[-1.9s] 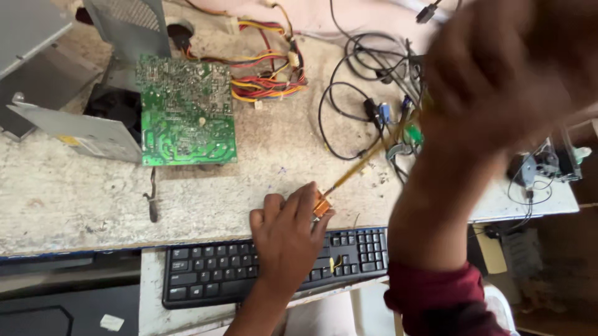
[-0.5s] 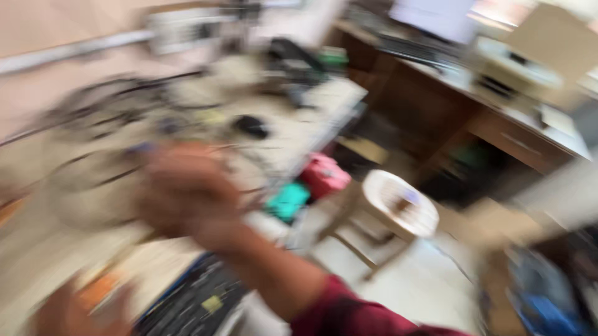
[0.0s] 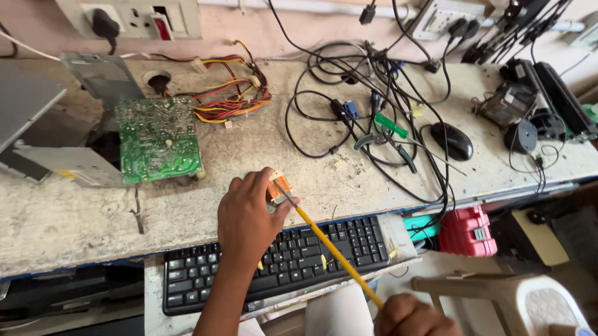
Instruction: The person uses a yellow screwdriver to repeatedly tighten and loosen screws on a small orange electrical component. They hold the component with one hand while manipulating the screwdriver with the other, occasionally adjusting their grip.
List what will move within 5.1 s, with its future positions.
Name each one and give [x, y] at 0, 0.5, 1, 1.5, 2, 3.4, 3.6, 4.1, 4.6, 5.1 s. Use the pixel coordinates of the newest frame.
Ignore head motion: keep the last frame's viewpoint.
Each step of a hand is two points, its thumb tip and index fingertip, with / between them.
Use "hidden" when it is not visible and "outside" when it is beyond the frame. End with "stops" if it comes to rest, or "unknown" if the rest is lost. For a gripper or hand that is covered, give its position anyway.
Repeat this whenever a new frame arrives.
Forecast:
small orange transformer: [278, 190] [278, 188] [277, 189] [286, 196] [286, 196] [295, 206] stops
long yellow screwdriver: [348, 266] [347, 257] [405, 177] [382, 93] [351, 89] [309, 90] [290, 86] [272, 90] [276, 104] [262, 98]
left hand: [297, 203]/[270, 171] [297, 202]/[267, 169] [295, 206]/[265, 171] [300, 219]/[281, 177] [303, 218]/[282, 177] [280, 157]/[290, 131] [277, 132]/[295, 138] [267, 133]/[279, 146] [269, 145]/[282, 157] [264, 143]/[281, 156]
right hand: outside [468, 326]/[439, 321] [565, 174]/[504, 176] [541, 10]/outside outside outside outside [410, 143]/[411, 136] [410, 140]/[412, 136] [405, 144]/[409, 139]

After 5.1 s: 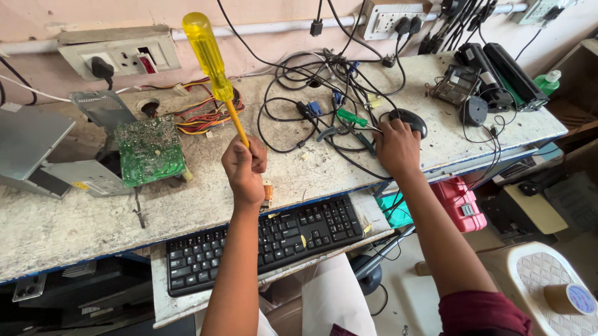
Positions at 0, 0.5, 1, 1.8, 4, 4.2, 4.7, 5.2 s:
long yellow screwdriver: [231, 107] [197, 102] [243, 105] [259, 108] [259, 111] [275, 118] [329, 113] [370, 164]
green-handled screwdriver: [371, 126] [369, 127] [364, 86] hidden hidden hidden [407, 62] [460, 162]
left hand: [237, 143]/[256, 154] [222, 147]/[242, 163] [246, 152]/[262, 163] [253, 153]/[266, 168] [261, 150]/[272, 168] [262, 149]/[281, 157] [279, 200]/[251, 181] [259, 215]/[262, 186]
right hand: [375, 133]/[379, 128] [379, 135]/[376, 129] [382, 93]/[378, 93] unknown

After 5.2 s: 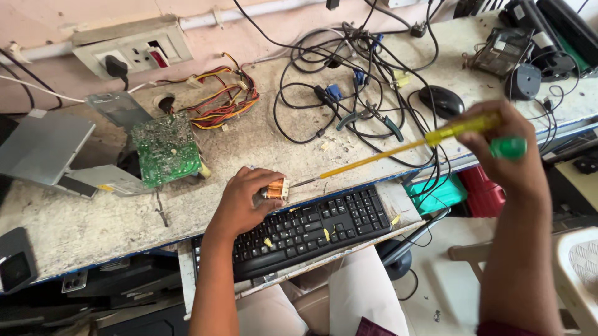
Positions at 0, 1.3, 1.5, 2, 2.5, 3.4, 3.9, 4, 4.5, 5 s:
small orange transformer: [276, 189] [252, 185] [257, 187] [257, 187] [268, 191] [270, 194] [264, 199] [264, 198] [264, 194] [265, 193]
long yellow screwdriver: [397, 150] [352, 172] [356, 174] [343, 169] [375, 212] [347, 227] [334, 238] [333, 238] [331, 238] [329, 245]
green-handled screwdriver: [505, 147] [410, 205] [430, 184] [401, 116] stops
left hand: [281, 207]/[282, 177] [260, 201]/[255, 171] [269, 204]/[262, 170] [274, 206]/[265, 172] [281, 210]/[277, 175] [265, 170]/[265, 184] [271, 158]/[260, 184] [268, 158]/[261, 183] [258, 150]/[263, 181] [258, 149]/[262, 177]
right hand: [458, 132]/[468, 114] [409, 208]/[406, 179] [416, 196]/[413, 176] [378, 197]/[381, 173] [426, 235]/[422, 213] [410, 258]/[385, 237] [380, 277]/[370, 255] [378, 279]/[368, 256] [370, 276]/[363, 256] [372, 269]/[353, 272]

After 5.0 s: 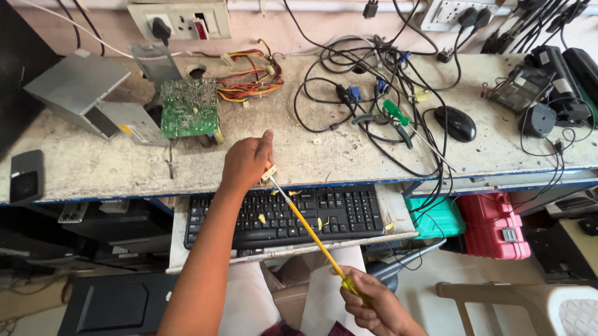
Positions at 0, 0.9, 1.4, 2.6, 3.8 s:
small orange transformer: [268, 171] [264, 172] [269, 164] [267, 159] [259, 148]
long yellow screwdriver: [318, 242] [309, 235] [308, 226] [308, 222] [322, 195]
left hand: [271, 132]/[268, 162] [282, 146]/[267, 161] [274, 132]/[269, 153] [269, 126]/[259, 144] [262, 108]/[262, 134]
right hand: [356, 274]/[336, 273] [338, 285]/[330, 269] [333, 271]/[333, 253] [331, 264]/[328, 254] [355, 219]/[347, 216]

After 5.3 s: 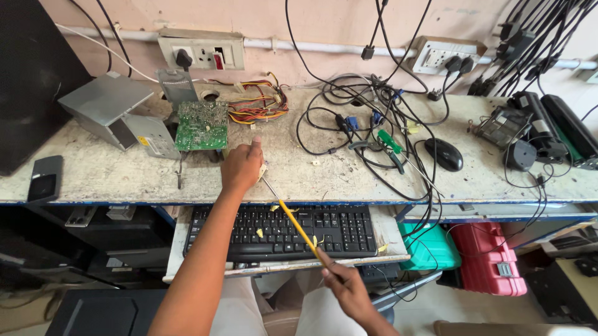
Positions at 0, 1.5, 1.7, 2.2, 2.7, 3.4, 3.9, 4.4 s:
long yellow screwdriver: [301, 231] [282, 240] [285, 241] [285, 242] [283, 239] [272, 240] [310, 232] [307, 229]
right hand: [321, 272]/[318, 250] [301, 285]/[298, 277] [301, 279]/[294, 279] [306, 274]/[294, 284] [297, 275]/[296, 293] [288, 273]/[284, 302] [330, 268]/[346, 280] [334, 259]/[342, 282]

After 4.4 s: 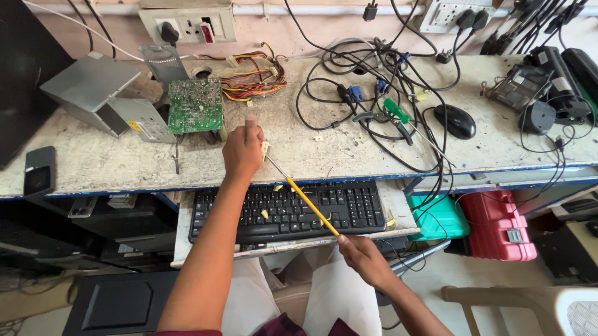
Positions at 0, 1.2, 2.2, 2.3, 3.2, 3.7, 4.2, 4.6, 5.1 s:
small orange transformer: [264, 149] [273, 161] [272, 164] [271, 163] [278, 157] [274, 163] [278, 152] [276, 145] [281, 152]
long yellow screwdriver: [313, 207] [331, 139] stops
left hand: [251, 116]/[263, 144] [254, 132]/[278, 157] [248, 132]/[276, 159] [246, 132]/[276, 158] [277, 129]/[271, 144] [270, 129]/[269, 143] [291, 157]/[285, 151] [270, 136]/[277, 142] [276, 134]/[282, 147]
right hand: [342, 235]/[351, 257] [306, 163]/[314, 149] [283, 166]/[279, 153] [298, 162]/[298, 149] [355, 163]/[362, 152] [278, 163]/[284, 154] [312, 153]/[308, 144] [418, 140]/[432, 130] [392, 134]/[405, 129]

